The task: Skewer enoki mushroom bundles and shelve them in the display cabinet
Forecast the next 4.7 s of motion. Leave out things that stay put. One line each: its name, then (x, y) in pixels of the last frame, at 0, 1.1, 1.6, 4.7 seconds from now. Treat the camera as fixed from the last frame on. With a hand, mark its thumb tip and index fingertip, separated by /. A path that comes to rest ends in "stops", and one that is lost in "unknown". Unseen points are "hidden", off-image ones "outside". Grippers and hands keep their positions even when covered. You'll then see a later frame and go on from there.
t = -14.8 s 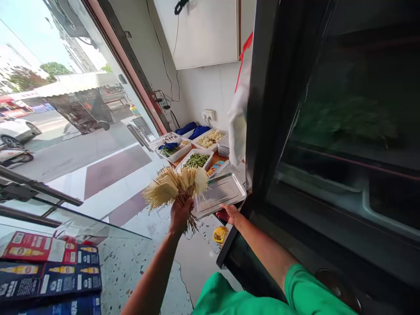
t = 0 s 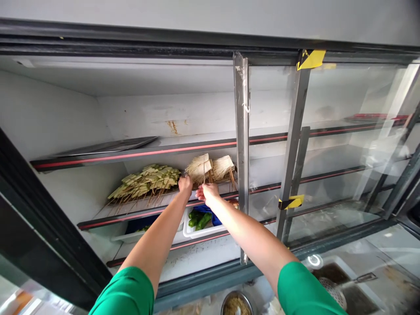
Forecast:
metal-framed sliding glass cabinet door: (270, 157) (270, 157) (270, 157) (265, 143)
left hand: (190, 172)/(189, 172) (201, 186)/(202, 186) (202, 189)/(203, 190) unknown
right hand: (203, 183)/(198, 187) (212, 198)/(214, 201) (211, 193)/(214, 191) (248, 200)/(253, 209)

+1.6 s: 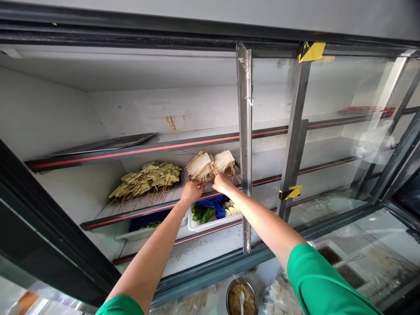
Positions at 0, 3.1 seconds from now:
metal-framed sliding glass cabinet door: (272, 151) (266, 136)
right hand: (214, 187)/(217, 185) (251, 191)/(256, 199)

